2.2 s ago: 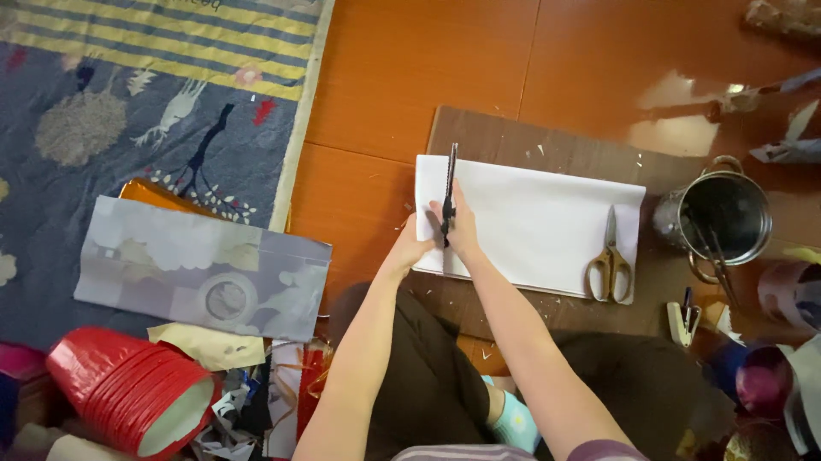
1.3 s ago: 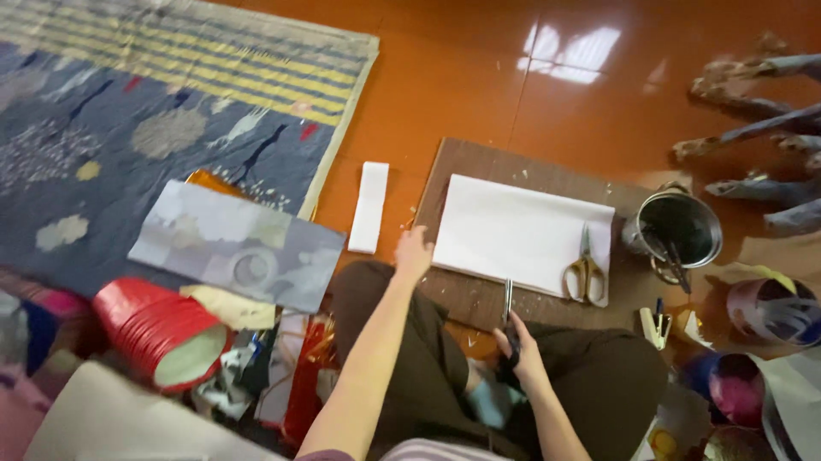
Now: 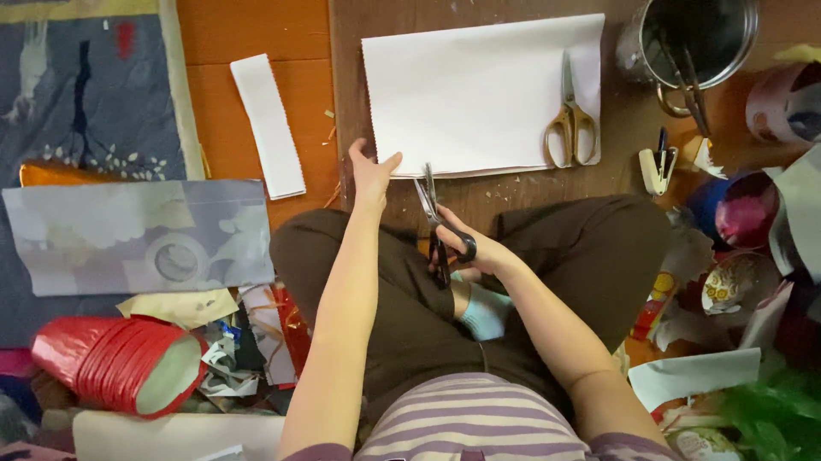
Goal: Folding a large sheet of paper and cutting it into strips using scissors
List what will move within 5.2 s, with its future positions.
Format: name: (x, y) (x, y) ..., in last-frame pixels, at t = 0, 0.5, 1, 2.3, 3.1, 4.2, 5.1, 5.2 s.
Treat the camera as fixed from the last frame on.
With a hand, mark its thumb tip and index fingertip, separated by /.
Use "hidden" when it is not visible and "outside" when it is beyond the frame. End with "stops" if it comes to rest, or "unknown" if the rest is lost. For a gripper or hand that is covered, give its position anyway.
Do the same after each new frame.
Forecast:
black-handled pinking shears: (435, 224) (425, 201) (424, 188) (412, 141) (411, 116) (402, 66) (483, 244) (481, 246)
white paper strip: hidden hidden hidden hidden hidden (383, 105) (244, 145) (237, 151)
left hand: (401, 157)/(365, 144) (413, 166)/(388, 152) (412, 165)/(392, 148) (411, 158)/(383, 117) (416, 145)/(390, 106) (405, 144)/(382, 110) (264, 177)/(223, 164) (274, 156)/(233, 140)
right hand: (433, 227)/(433, 206) (417, 212)/(421, 186) (414, 203)/(420, 174) (390, 151)/(408, 118) (389, 125)/(408, 93) (385, 77)/(391, 67) (477, 256)/(485, 219) (475, 255)/(478, 221)

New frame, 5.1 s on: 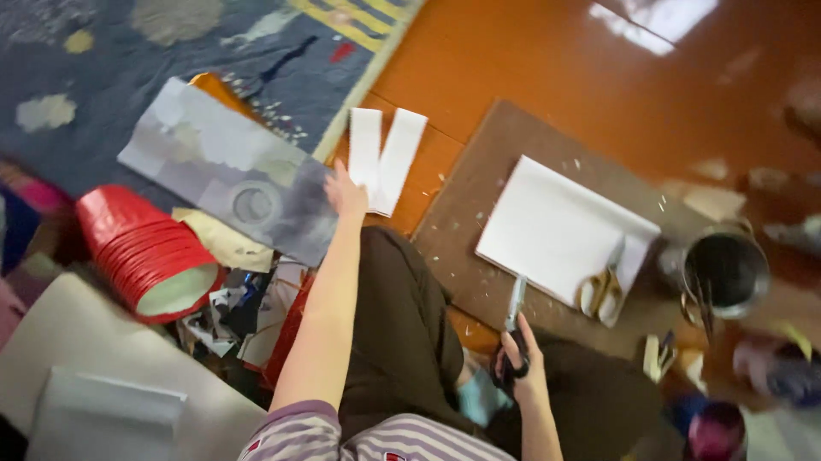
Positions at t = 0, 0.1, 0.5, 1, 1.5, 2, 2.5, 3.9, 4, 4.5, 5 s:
black-handled pinking shears: (512, 328) (508, 329) (499, 316) (507, 289) (501, 284) (507, 268) (500, 276) (515, 219) (510, 219) (518, 205) (506, 218)
large folded white paper: (564, 238) (564, 238) (569, 235) (566, 235) (564, 233) (564, 231) (549, 235) (543, 243) (542, 242) (555, 245) (550, 247)
white paper strip: hidden hidden hidden hidden hidden hidden hidden hidden hidden (489, 217) (465, 187)
left hand: (363, 185)/(342, 159) (386, 175)/(369, 148) (484, 233)/(470, 226) (494, 256)/(484, 233) (495, 254)/(482, 230) (499, 243)/(491, 201) (493, 231)/(483, 192) (494, 225)/(484, 187) (493, 225)/(483, 187) (508, 222)/(496, 185) (465, 197)/(456, 158)
right hand: (505, 333)/(520, 311) (503, 331)/(513, 310) (507, 312)/(505, 301) (498, 293)/(505, 276) (484, 284)/(500, 266) (492, 277)/(503, 260) (486, 279)/(500, 258) (496, 216)/(510, 201) (489, 221)/(511, 202) (498, 203)/(516, 189) (490, 218)/(510, 202)

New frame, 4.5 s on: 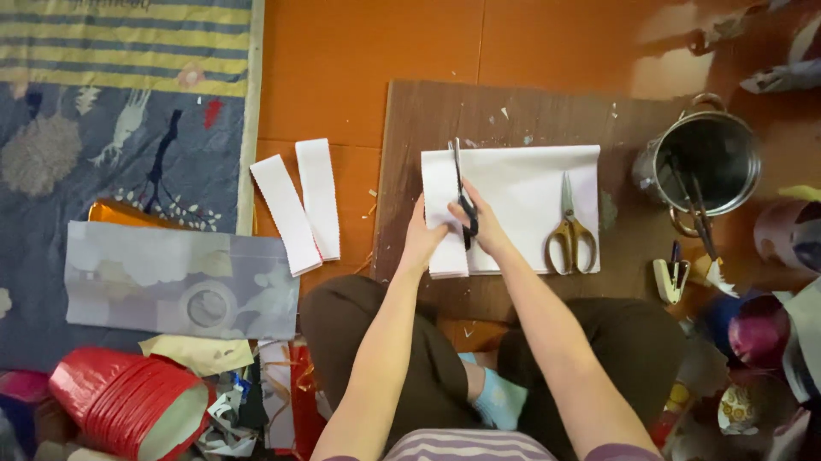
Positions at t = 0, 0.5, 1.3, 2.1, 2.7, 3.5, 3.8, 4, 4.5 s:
black-handled pinking shears: (462, 196) (457, 213) (516, 318) (514, 329) (513, 332) (509, 313) (496, 338) (499, 337) (488, 303)
white paper strip: (444, 213) (408, 190) (269, 230) stops
left hand: (456, 225)/(430, 186) (404, 212)/(378, 176) (459, 292)/(453, 272) (438, 317)/(429, 306) (441, 316)/(431, 302) (479, 263)/(468, 257) (475, 262)/(464, 245) (465, 257)/(454, 239) (478, 265)/(461, 243)
right hand: (440, 206)/(455, 178) (439, 223)/(455, 193) (501, 337)/(509, 300) (499, 346)/(506, 307) (501, 350)/(508, 310) (500, 339)/(509, 301) (487, 358)/(492, 317) (482, 357)/(484, 324) (479, 316)/(486, 288)

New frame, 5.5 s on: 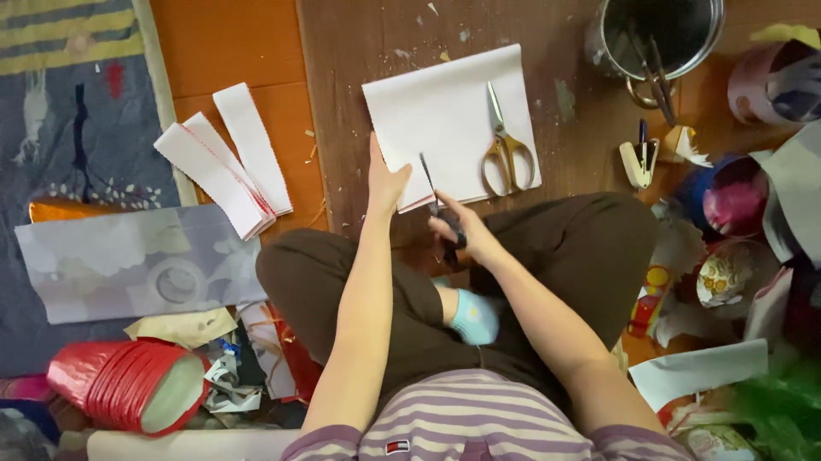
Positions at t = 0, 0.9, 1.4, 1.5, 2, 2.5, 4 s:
black-handled pinking shears: (437, 207) (434, 171) (432, 153) (429, 153) (423, 131) (423, 112) (502, 175)
gold-handled scissors: (502, 142) (502, 142) (502, 142) (502, 142) (502, 142) (502, 142) (519, 164)
large folded white paper: (453, 128) (465, 140) (464, 139) (464, 139) (456, 137) (478, 132) (474, 133)
white paper strip: hidden hidden hidden hidden hidden (406, 143) (224, 186)
left hand: (411, 167)/(373, 133) (419, 166)/(387, 122) (420, 167)/(388, 124) (417, 168)/(387, 125) (414, 165)/(388, 118) (417, 166)/(391, 118) (436, 173)/(418, 168)
right hand: (425, 223)/(431, 190) (412, 182)/(426, 151) (408, 167)/(424, 134) (408, 172)/(425, 137) (398, 147)/(417, 112) (394, 123)/(415, 90) (509, 194)/(511, 182)

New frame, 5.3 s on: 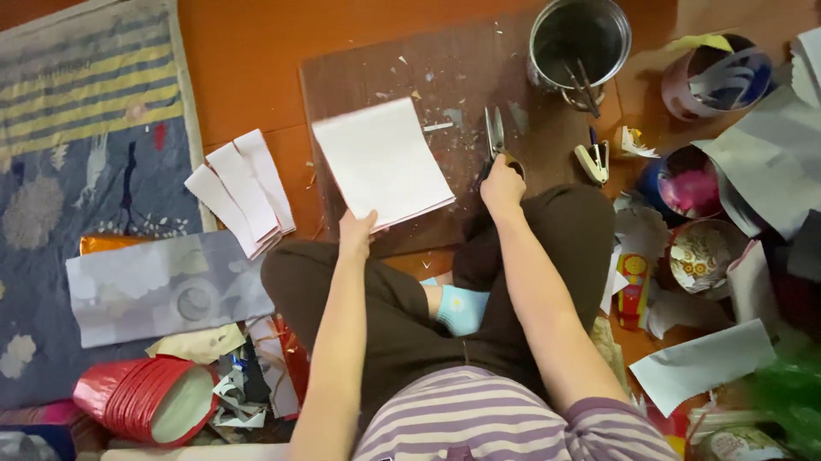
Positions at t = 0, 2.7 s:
black-handled pinking shears: (491, 154) (264, 376)
gold-handled scissors: (502, 152) (284, 364)
right hand: (486, 177)/(497, 165) (454, 413)/(407, 344)

